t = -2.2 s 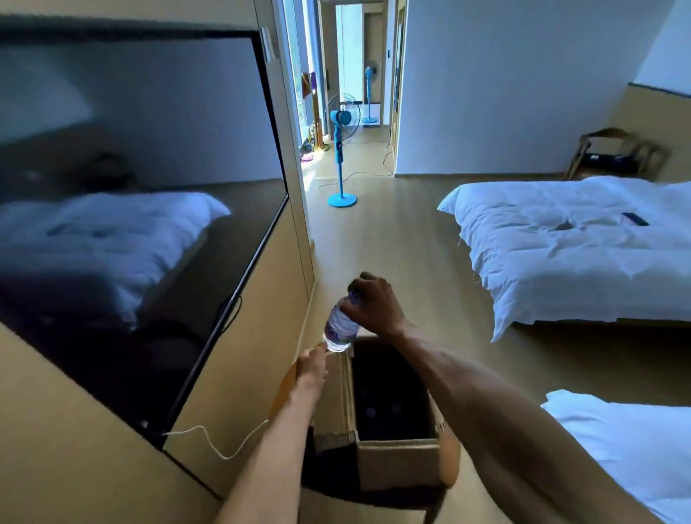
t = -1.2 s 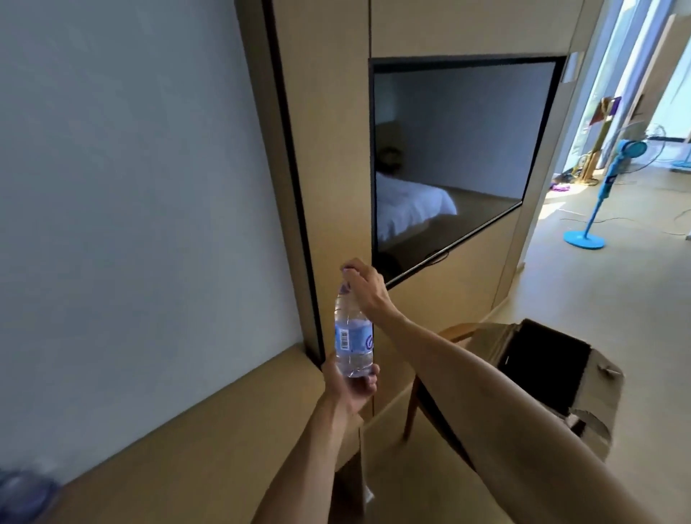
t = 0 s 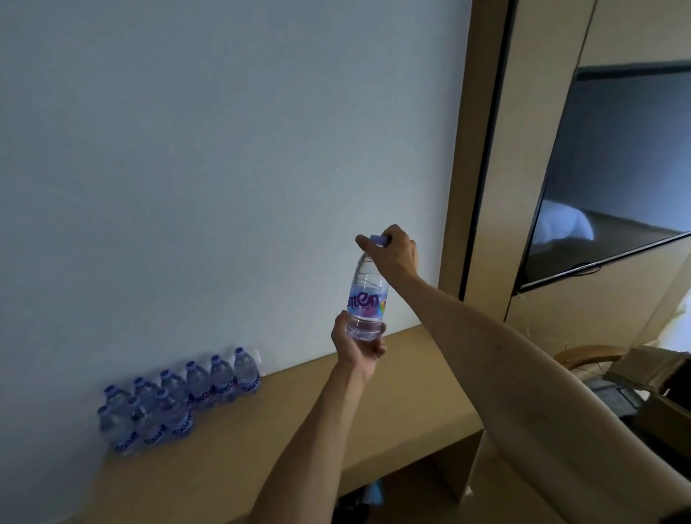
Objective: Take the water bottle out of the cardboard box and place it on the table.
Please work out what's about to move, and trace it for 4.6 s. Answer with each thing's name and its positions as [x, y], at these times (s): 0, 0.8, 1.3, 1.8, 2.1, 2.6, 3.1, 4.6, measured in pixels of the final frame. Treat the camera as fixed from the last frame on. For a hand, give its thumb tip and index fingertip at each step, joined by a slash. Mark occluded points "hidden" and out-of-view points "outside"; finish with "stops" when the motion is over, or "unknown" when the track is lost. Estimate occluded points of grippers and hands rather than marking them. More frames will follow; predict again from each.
clear water bottle with blue label: [368, 294] [449, 288] [413, 291] [361, 304] [323, 311] [240, 321] [196, 344] [185, 392]
left hand: [350, 312]/[375, 319] [450, 317]/[450, 305] [404, 315]/[419, 309] [346, 328]/[373, 328] [316, 336]/[327, 322] [228, 339]/[252, 335] [178, 387]/[179, 384] [168, 388]/[168, 385]
right hand: [360, 236]/[380, 245] [449, 228]/[450, 238] [414, 228]/[412, 237] [359, 242]/[353, 248] [320, 245]/[330, 256] [234, 269]/[244, 276] [191, 325]/[193, 324] [183, 390]/[185, 382]

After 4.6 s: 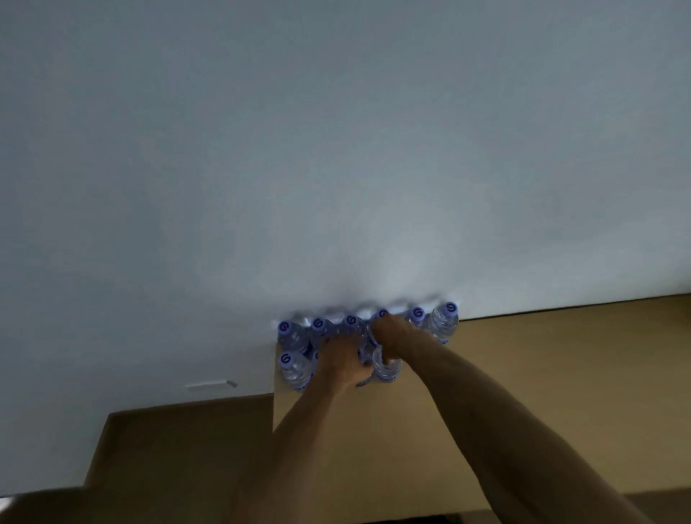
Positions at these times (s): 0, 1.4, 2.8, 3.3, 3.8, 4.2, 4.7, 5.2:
left hand: [368, 354]/[361, 342] outside outside outside outside outside outside outside
right hand: [387, 359]/[381, 341] outside outside outside outside outside outside outside

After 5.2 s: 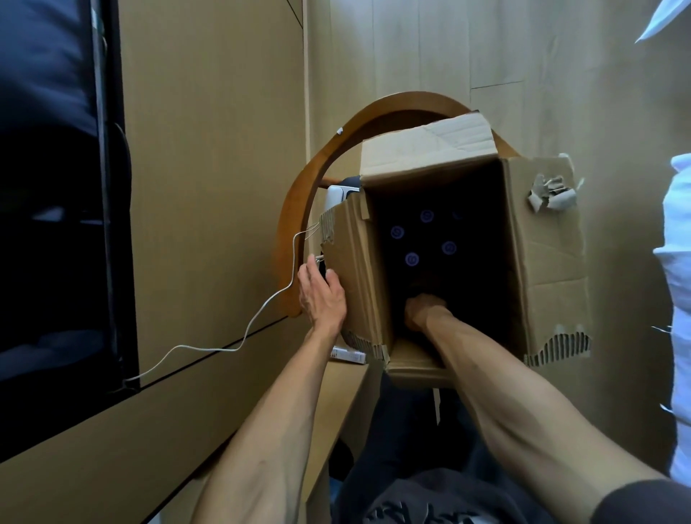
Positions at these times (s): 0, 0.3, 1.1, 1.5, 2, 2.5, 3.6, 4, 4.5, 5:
clear water bottle with blue label: hidden hidden [438, 307] [322, 255] [60, 289] outside outside outside outside outside
left hand: [327, 268]/[309, 254] [336, 250]/[320, 234] [336, 237]/[323, 204] [336, 201]/[371, 206] [158, 251]/[233, 220] [82, 518]/[130, 455] outside outside outside outside
right hand: [413, 315]/[415, 306] [420, 305]/[419, 301] [407, 252]/[425, 249] [294, 116]/[345, 127] outside/[106, 31] outside outside unknown

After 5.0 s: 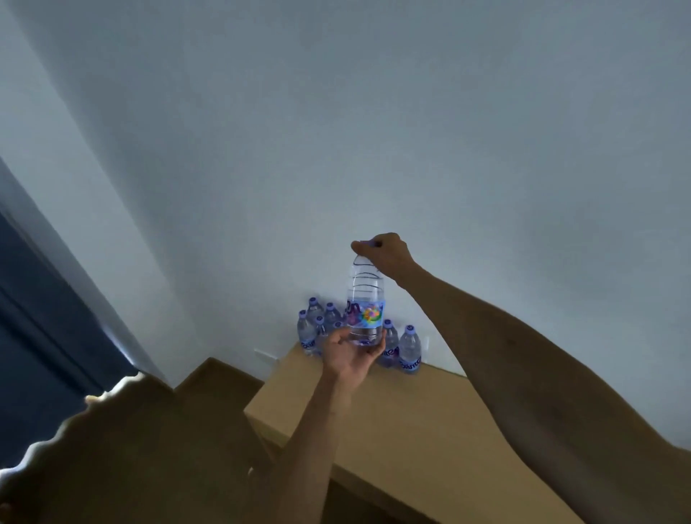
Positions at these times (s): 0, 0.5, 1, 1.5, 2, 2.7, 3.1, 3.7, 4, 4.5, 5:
clear water bottle with blue label: [366, 298] [357, 300] [387, 284] [390, 269] [400, 271] [405, 268] [411, 275] [409, 298] [380, 301] [348, 290] [360, 321]
left hand: [358, 329]/[369, 322] [353, 314]/[379, 327] [389, 312]/[400, 305] [384, 292]/[413, 297] [389, 290]/[421, 302] [392, 287]/[428, 308] [404, 299]/[429, 302] [401, 321]/[422, 326] [389, 319]/[382, 303] [369, 306]/[368, 297] [355, 317]/[359, 316]
right hand: [355, 243]/[366, 257] [386, 246]/[377, 251] [410, 227]/[412, 239] [417, 199]/[422, 214] [437, 207]/[427, 204] [425, 205]/[432, 220] [438, 219]/[439, 227] [411, 246]/[416, 250] [384, 271]/[391, 268] [369, 288]/[375, 285] [374, 328]/[376, 326]

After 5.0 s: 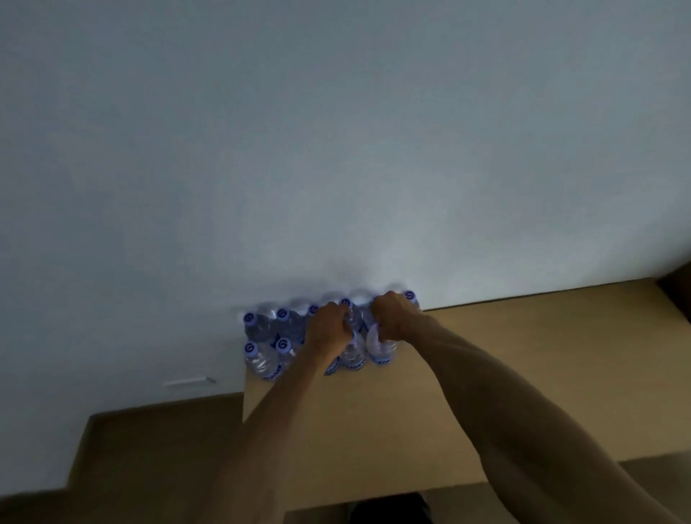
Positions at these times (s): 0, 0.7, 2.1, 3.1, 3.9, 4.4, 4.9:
clear water bottle with blue label: [381, 342] [378, 340] [382, 366] hidden hidden hidden hidden
left hand: [346, 325]/[347, 317] [334, 320]/[335, 303] [377, 305]/[366, 279] outside outside outside outside
right hand: [385, 328]/[381, 322] [382, 337]/[379, 326] [429, 301]/[435, 283] outside outside outside outside

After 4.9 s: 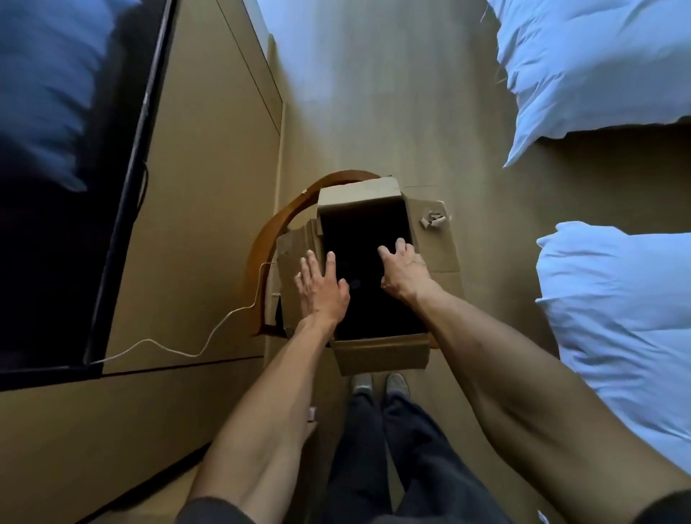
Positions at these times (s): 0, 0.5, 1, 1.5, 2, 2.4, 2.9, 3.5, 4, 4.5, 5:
left hand: [341, 279]/[329, 250] [327, 272]/[308, 248] [328, 273]/[307, 248] [327, 272]/[307, 248] [329, 272]/[308, 249] [328, 271]/[308, 249] [329, 272]/[309, 250] [330, 272]/[310, 250] [331, 270]/[308, 248] [353, 270]/[316, 242] [352, 271]/[318, 244]
right hand: [383, 278]/[383, 249] [366, 287]/[365, 262] [366, 286]/[364, 271] [372, 285]/[371, 274] [375, 304]/[374, 295] [367, 299]/[369, 288] [365, 299]/[370, 298] unknown

